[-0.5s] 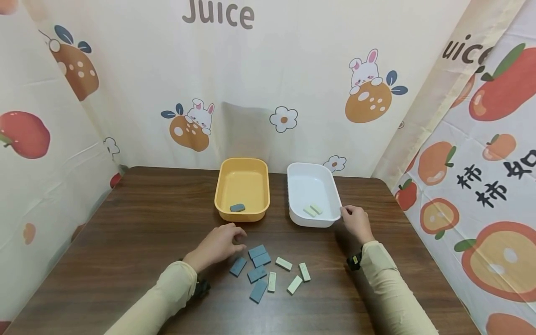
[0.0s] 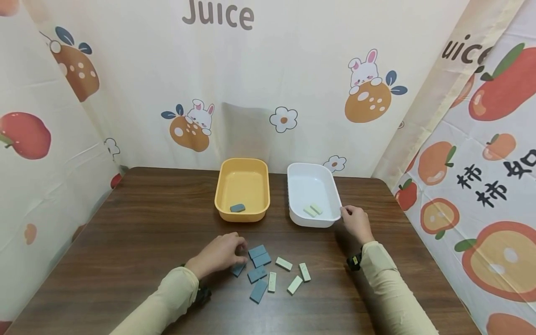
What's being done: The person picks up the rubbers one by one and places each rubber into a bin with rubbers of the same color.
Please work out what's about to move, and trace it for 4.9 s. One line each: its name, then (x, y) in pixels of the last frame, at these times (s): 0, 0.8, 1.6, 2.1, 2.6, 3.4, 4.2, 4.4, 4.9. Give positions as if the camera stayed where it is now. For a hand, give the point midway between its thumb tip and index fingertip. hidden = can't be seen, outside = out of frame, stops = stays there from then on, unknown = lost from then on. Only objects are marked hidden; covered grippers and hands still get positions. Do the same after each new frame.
blue rectangular rubber: (238, 268) (239, 263) (238, 257) (237, 248) (236, 236) (236, 214) (239, 199) (241, 199) (247, 201)
left hand: (246, 259) (243, 267) (241, 261) (241, 252) (240, 237) (239, 215) (242, 200) (244, 200) (250, 203)

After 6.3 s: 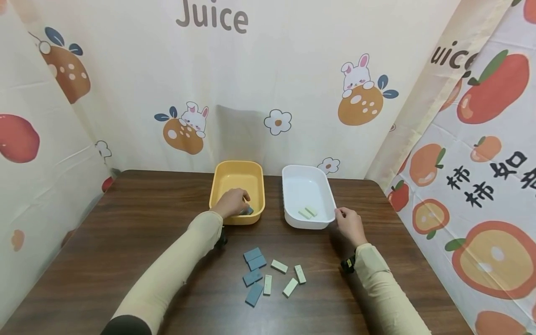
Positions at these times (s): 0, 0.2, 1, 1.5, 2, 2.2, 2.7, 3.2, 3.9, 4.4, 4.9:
left hand: (248, 204) (246, 204) (241, 199) (235, 200) (227, 199) (223, 198) (214, 198) (210, 200) stops
right hand: (337, 212) (337, 212) (337, 212) (337, 212) (337, 212) (337, 212) (337, 212) (337, 212) (339, 209) (335, 207) (319, 213)

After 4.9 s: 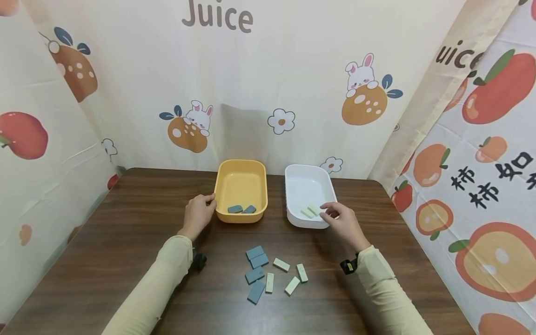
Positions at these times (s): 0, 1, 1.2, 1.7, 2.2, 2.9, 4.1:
pale green rectangular rubber: (281, 265) (281, 265) (281, 265) (281, 265) (281, 265) (278, 263) (282, 249)
right hand: (322, 213) (294, 235) (289, 243) (280, 256) (276, 263) (274, 266) (280, 250)

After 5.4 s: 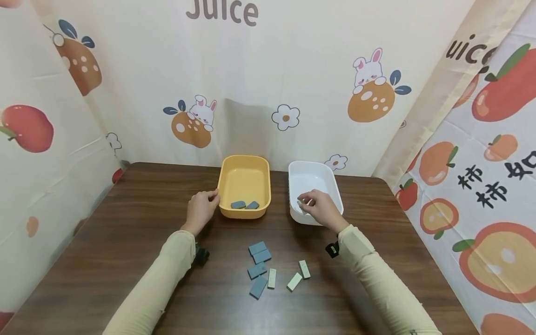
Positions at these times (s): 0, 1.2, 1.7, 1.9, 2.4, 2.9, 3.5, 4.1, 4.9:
right hand: (299, 205) (301, 211) (302, 213) (302, 213) (300, 209) (303, 199) (315, 200) (334, 196) (344, 207)

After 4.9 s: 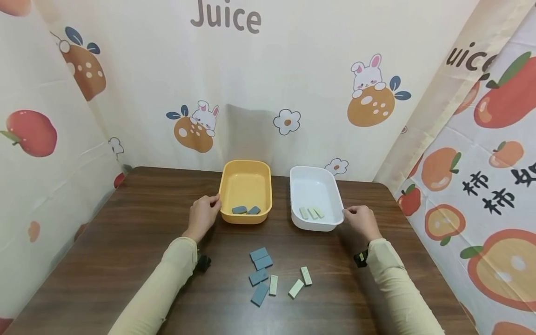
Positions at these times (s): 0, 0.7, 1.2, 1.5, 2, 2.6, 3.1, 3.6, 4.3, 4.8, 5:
left hand: (219, 199) (218, 198) (219, 198) (221, 200) (233, 206) (253, 225) (261, 245) (262, 257) (261, 260) (257, 259) (255, 260)

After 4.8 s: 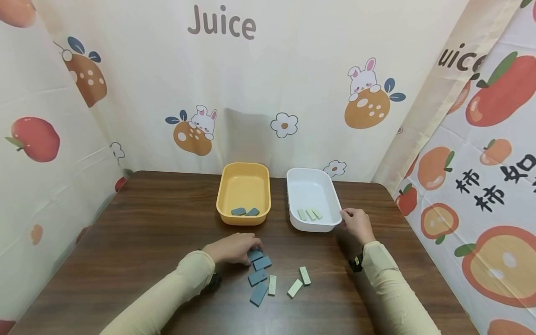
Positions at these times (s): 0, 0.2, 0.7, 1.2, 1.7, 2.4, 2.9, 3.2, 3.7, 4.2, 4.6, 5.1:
blue rectangular rubber: (255, 255) (254, 255) (251, 249) (251, 240) (251, 225) (244, 208) (242, 201) (241, 201) (242, 200) (243, 200) (242, 202) hidden
left hand: (256, 259) (254, 260) (253, 255) (255, 244) (255, 229) (248, 209) (247, 202) stops

